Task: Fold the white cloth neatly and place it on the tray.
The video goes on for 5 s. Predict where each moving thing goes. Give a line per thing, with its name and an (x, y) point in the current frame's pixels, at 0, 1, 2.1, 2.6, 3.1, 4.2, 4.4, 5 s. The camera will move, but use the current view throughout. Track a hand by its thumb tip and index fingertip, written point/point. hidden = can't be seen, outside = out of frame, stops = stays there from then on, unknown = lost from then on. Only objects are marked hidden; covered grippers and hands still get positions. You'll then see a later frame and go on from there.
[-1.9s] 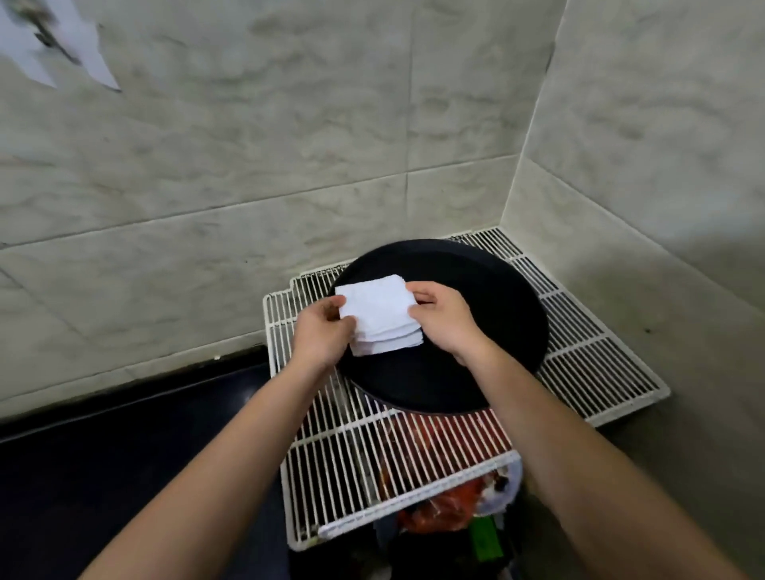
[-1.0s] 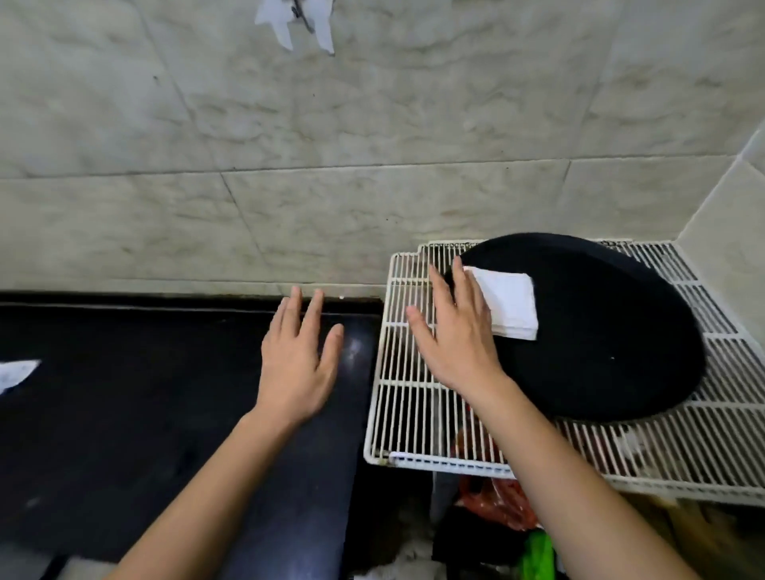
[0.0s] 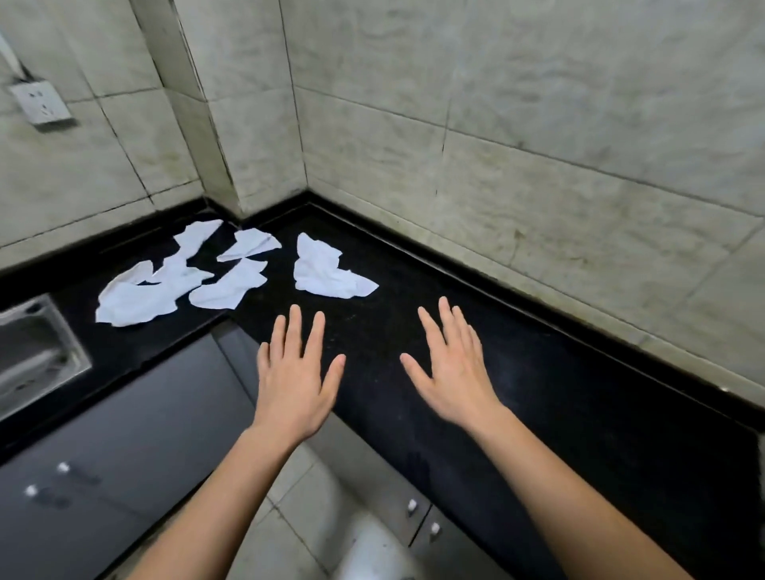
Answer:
white cloth: (337, 282) (337, 282) (328, 277) (330, 245) (349, 270) (355, 337) (350, 342) (364, 329)
left hand: (337, 354)/(315, 313) (304, 283)/(301, 262) (322, 266)/(332, 266) (326, 231)/(336, 225) (333, 238)/(340, 231) (293, 339)/(302, 339) (293, 339)/(299, 339) (338, 296)/(337, 296)
right hand: (405, 350)/(425, 305) (355, 295)/(369, 278) (328, 270)/(328, 272) (351, 275)/(376, 271) (367, 275)/(366, 278) (360, 382)/(369, 368) (350, 385)/(354, 375) (397, 327)/(397, 331)

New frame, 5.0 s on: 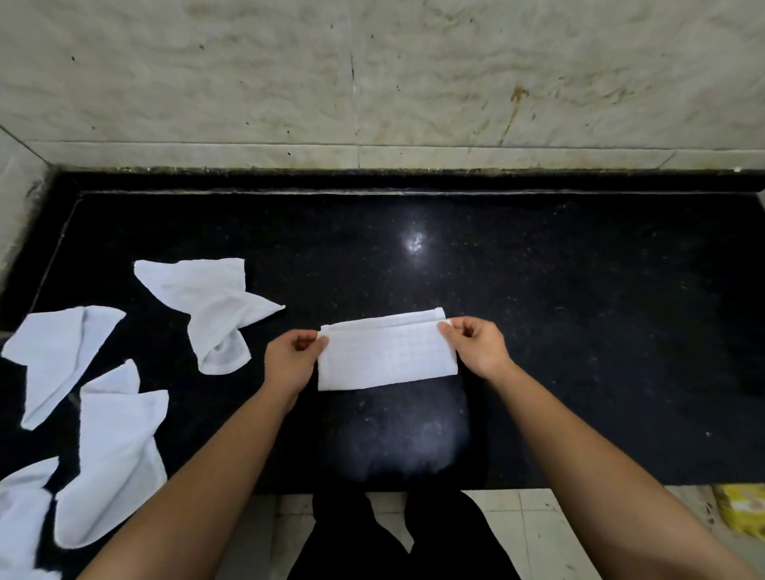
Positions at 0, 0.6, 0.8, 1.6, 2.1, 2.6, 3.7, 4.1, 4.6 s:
white cloth: (386, 352) (375, 344) (367, 346) (387, 341) (349, 343) (330, 348) (341, 355) stops
left hand: (325, 341)/(320, 340) (341, 348)/(336, 321) (347, 359)/(335, 325) (388, 354)/(372, 315) (291, 324)/(304, 327) (295, 335)/(295, 325) (330, 368)/(321, 333) (317, 360)/(311, 340) (340, 346)/(350, 339)
right hand: (441, 327)/(442, 331) (410, 335)/(414, 307) (377, 358)/(385, 321) (431, 333)/(440, 334) (367, 324)/(371, 315) (346, 336)/(349, 328) (355, 363)/(370, 321) (372, 369)/(378, 367) (366, 368)/(372, 366)

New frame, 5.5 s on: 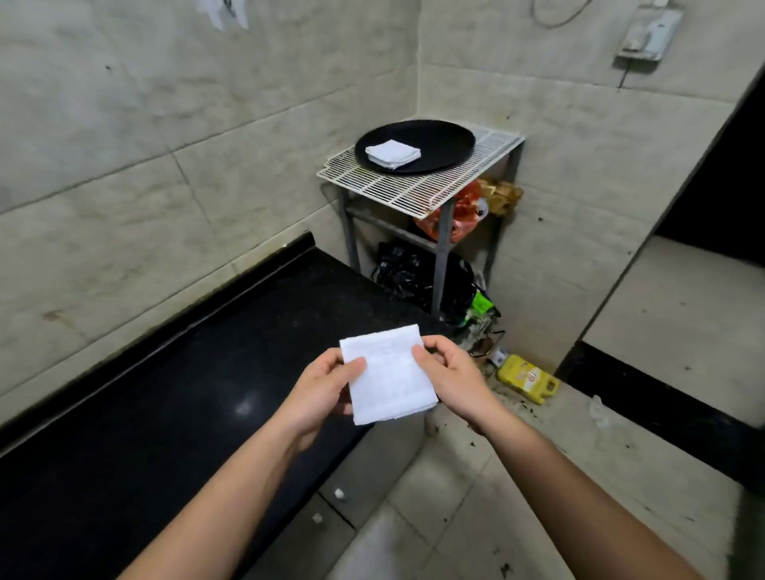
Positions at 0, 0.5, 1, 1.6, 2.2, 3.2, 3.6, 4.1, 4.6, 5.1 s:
white cloth: (388, 374) (481, 259) (469, 158) (408, 138) (414, 135) hidden hidden hidden hidden hidden
left hand: (364, 362)/(368, 360) (462, 249)/(460, 238) (453, 161)/(448, 155) (398, 146)/(387, 139) (398, 148)/(388, 144) (375, 299)/(336, 310) outside outside outside outside
right hand: (417, 346)/(410, 350) (506, 245)/(499, 239) (491, 158)/(483, 148) (422, 133)/(413, 131) (434, 129)/(427, 125) (380, 252)/(350, 232) (281, 497)/(221, 467) outside outside outside

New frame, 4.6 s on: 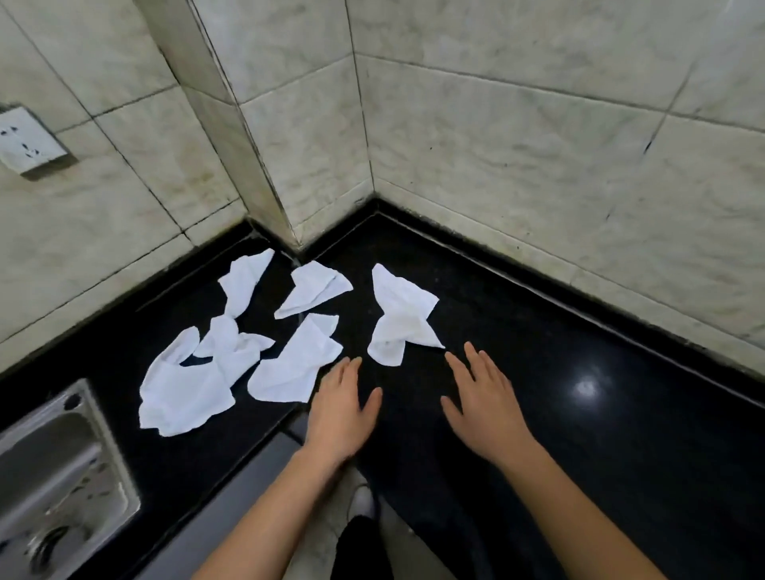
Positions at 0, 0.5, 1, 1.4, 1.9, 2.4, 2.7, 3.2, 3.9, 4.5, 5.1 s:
white cloth: (402, 334) (402, 334) (396, 331) (432, 340) (496, 336) (468, 372) (440, 423) (444, 406) (449, 406) (444, 397) (441, 406)
left hand: (378, 386)/(356, 356) (372, 338)/(359, 330) (361, 335)/(359, 330) (402, 301)/(388, 310) (447, 287)/(451, 286) (399, 369)/(409, 369) (370, 426)/(377, 432) (393, 380)/(399, 375) (412, 355)/(414, 351) (425, 391)/(433, 368) (418, 378)/(414, 363)
right hand: (441, 388)/(451, 345) (403, 342)/(400, 301) (397, 344)/(404, 349) (473, 305)/(470, 306) (573, 337)/(568, 335) (505, 430)/(501, 420) (473, 500)/(464, 498) (493, 431)/(497, 420) (508, 403)/(512, 399) (453, 399)/(479, 383) (483, 428)/(494, 434)

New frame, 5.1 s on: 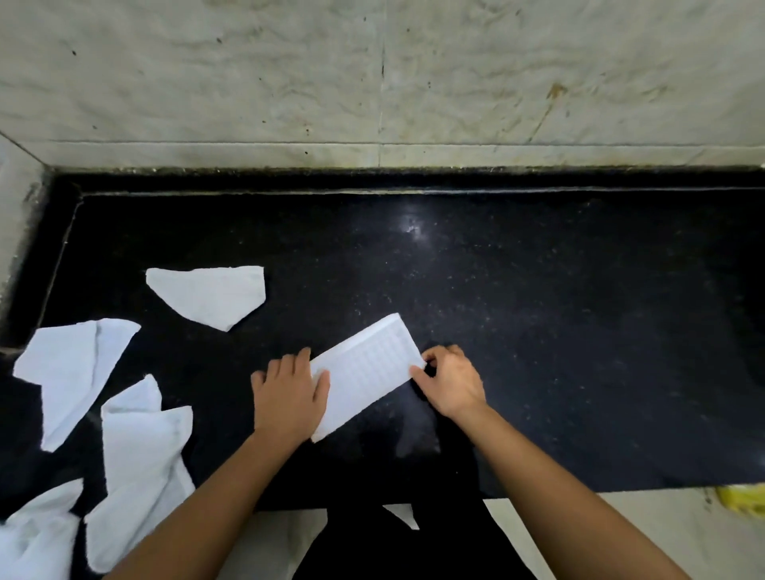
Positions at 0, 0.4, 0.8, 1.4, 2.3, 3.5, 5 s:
white cloth: (359, 374) (360, 381) (373, 384) (381, 368) (376, 388) (369, 357) (363, 365)
left hand: (321, 376)/(302, 360) (370, 335)/(401, 284) (397, 355)/(405, 299) (396, 314)/(399, 315) (352, 454)/(357, 451) (336, 338)/(333, 333) (343, 389)/(341, 389)
right hand: (412, 367)/(422, 360) (419, 366)/(416, 363) (432, 367)/(431, 353) (434, 344)/(435, 339) (417, 447)/(417, 441) (392, 333)/(396, 333) (400, 377)/(398, 377)

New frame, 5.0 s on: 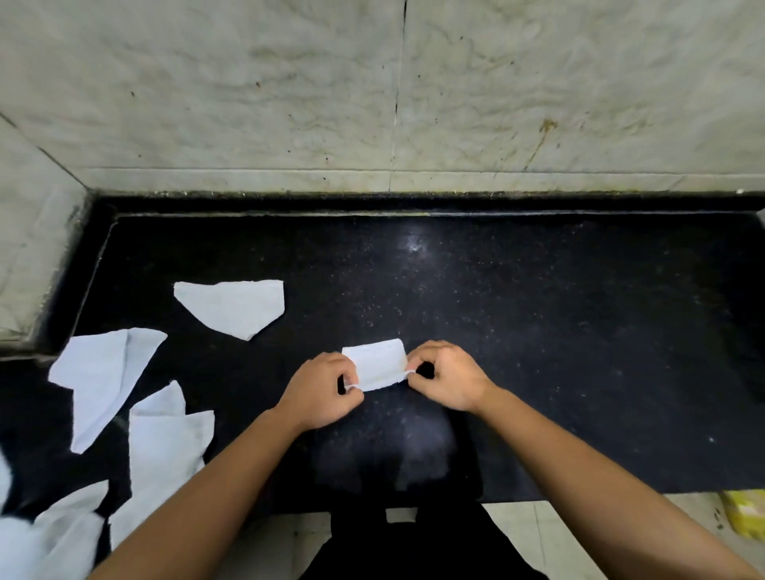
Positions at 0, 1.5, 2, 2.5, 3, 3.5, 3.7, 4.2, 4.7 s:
white cloth: (375, 365) outside outside outside outside outside outside outside outside
left hand: (357, 387)/(354, 388) outside outside outside outside outside outside outside outside
right hand: (411, 376)/(408, 377) outside outside outside outside outside outside outside outside

